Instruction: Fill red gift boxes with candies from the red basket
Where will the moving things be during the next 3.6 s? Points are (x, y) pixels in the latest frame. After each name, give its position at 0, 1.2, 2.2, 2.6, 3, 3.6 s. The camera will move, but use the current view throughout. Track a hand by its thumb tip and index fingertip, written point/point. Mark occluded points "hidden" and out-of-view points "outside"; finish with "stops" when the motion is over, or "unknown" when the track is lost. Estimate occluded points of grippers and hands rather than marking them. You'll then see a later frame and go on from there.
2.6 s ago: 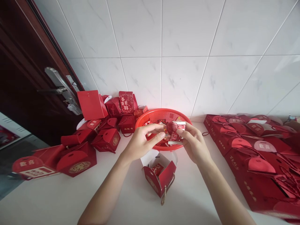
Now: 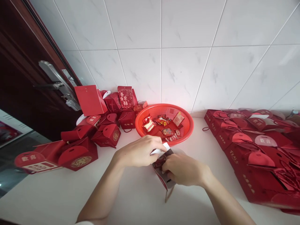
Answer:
red gift box with rope handle: (164, 170) hidden (163, 168) (161, 151) (164, 138) (164, 138)
red and white candy packet: hidden hidden (162, 166) (162, 155) hidden hidden
right hand: (171, 173)/(173, 180) (168, 170)/(166, 177) unknown

